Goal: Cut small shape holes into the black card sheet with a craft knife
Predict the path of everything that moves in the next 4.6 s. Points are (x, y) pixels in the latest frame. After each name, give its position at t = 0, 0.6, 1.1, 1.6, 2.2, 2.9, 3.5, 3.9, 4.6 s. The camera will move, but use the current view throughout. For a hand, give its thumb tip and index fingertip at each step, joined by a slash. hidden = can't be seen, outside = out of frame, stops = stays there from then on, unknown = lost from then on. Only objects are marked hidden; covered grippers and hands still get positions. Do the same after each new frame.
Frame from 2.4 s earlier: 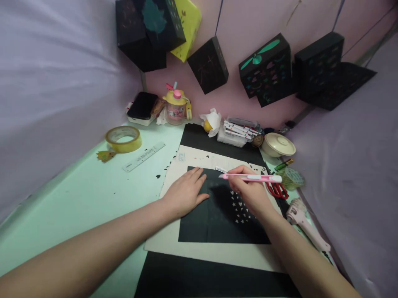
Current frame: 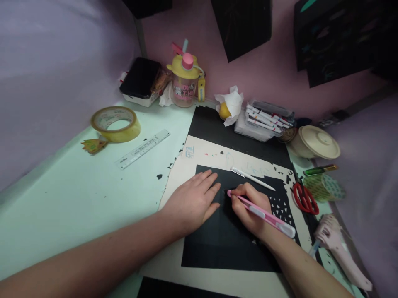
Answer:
pink and white craft knife: (259, 212) (259, 209) (256, 210) (256, 210) (249, 221) (251, 221) stops

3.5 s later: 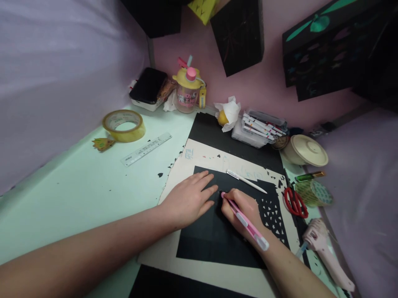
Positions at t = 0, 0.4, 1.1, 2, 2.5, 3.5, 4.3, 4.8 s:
pink and white craft knife: (243, 219) (242, 218) (242, 219) (243, 218) (252, 207) (252, 193) stops
right hand: (225, 198)/(227, 206) (224, 198)/(225, 203) (224, 197)/(228, 206) (224, 197)/(227, 203) (230, 191)/(231, 191) (234, 188)/(231, 191) (232, 189)/(229, 192) (231, 188)/(229, 190)

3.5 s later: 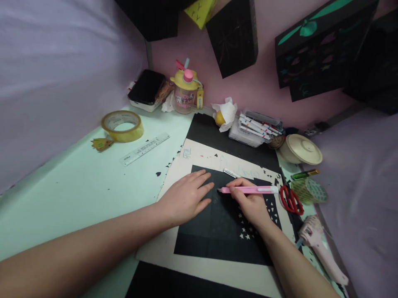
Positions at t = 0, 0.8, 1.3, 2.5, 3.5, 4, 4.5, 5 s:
right hand: (231, 186)/(228, 189) (228, 187)/(226, 190) (227, 186)/(225, 188) (228, 188)/(225, 189) (227, 188)/(225, 190) (234, 183)/(237, 193) (229, 186)/(227, 185) (228, 187)/(225, 187)

